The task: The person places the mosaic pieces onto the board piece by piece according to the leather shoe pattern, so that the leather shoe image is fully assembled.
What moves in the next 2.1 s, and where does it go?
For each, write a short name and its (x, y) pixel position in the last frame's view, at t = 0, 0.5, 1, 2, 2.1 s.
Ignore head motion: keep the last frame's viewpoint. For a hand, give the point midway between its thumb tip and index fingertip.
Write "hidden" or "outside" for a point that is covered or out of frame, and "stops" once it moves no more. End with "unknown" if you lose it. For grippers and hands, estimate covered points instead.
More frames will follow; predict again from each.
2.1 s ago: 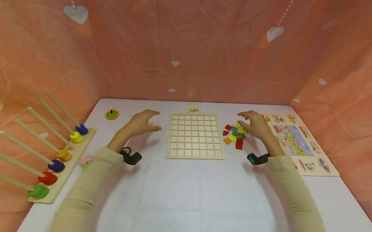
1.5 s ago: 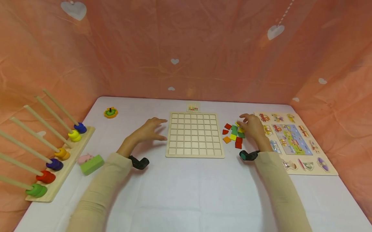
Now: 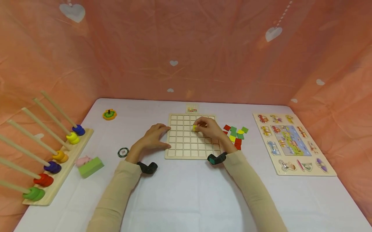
yellow quarter-round mosaic piece: (195, 128) (180, 132) stops
right hand: (193, 126) (178, 131) (175, 131) (182, 128) (187, 126)

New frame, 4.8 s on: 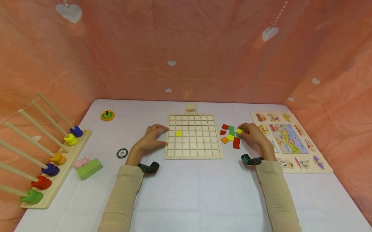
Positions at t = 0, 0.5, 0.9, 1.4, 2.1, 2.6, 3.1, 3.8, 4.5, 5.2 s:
yellow quarter-round mosaic piece: (239, 131) (237, 127) (207, 129) (193, 133) stops
orange square mosaic piece: (224, 140) (224, 140) (224, 140) (224, 140) (224, 140) (224, 140) (224, 140) (227, 139) (227, 139) (198, 131)
right hand: (237, 131) (233, 128) (206, 129) (190, 133) (189, 133) (200, 127) (221, 132) (223, 141) (226, 140) (196, 132)

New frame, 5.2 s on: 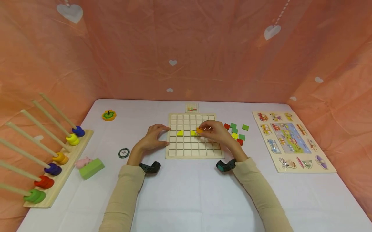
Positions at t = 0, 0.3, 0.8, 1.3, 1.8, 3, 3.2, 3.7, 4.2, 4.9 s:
orange square mosaic piece: (200, 131) (185, 135) (180, 140) stops
yellow square mosaic piece: (235, 135) (235, 135) (235, 135) (235, 135) (235, 135) (235, 135) (234, 136) (224, 132) (197, 136) (186, 139)
right hand: (198, 132) (184, 137) (179, 141) (178, 141) (195, 131) (231, 136) (231, 136) (221, 134) (195, 137) (185, 143)

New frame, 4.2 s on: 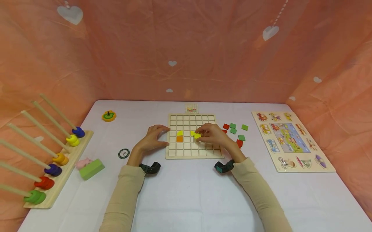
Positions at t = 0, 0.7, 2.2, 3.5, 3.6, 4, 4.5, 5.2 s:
yellow square mosaic piece: (197, 136) (186, 139) stops
green square mosaic piece: (233, 131) (233, 131) hidden (223, 130) (217, 130) (197, 136) (180, 146) (179, 145)
right hand: (195, 137) (185, 143) (219, 127) (219, 130) (214, 131) (194, 138) (177, 148) (177, 148)

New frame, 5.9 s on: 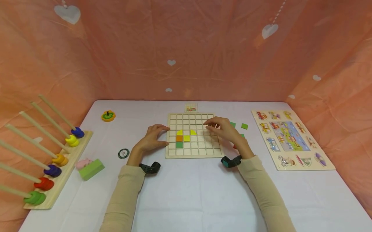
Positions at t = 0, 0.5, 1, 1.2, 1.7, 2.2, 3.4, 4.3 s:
red square mosaic piece: (226, 125) (226, 125) (226, 125) (226, 126) (227, 127) (201, 135) (186, 145) (187, 145)
right hand: (204, 127) (221, 124) (224, 126) (223, 128) (225, 127) (200, 136) (186, 146) (228, 135)

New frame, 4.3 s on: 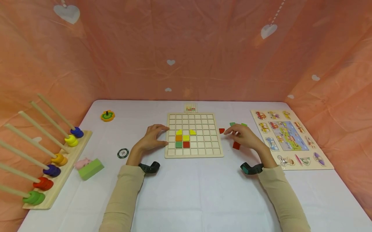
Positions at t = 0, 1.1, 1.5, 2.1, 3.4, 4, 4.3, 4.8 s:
red square mosaic piece: hidden (236, 137) (218, 133) (195, 145) stops
right hand: (228, 135) (234, 139) (216, 134) (194, 145) (216, 127) (237, 122) (239, 124) (239, 126)

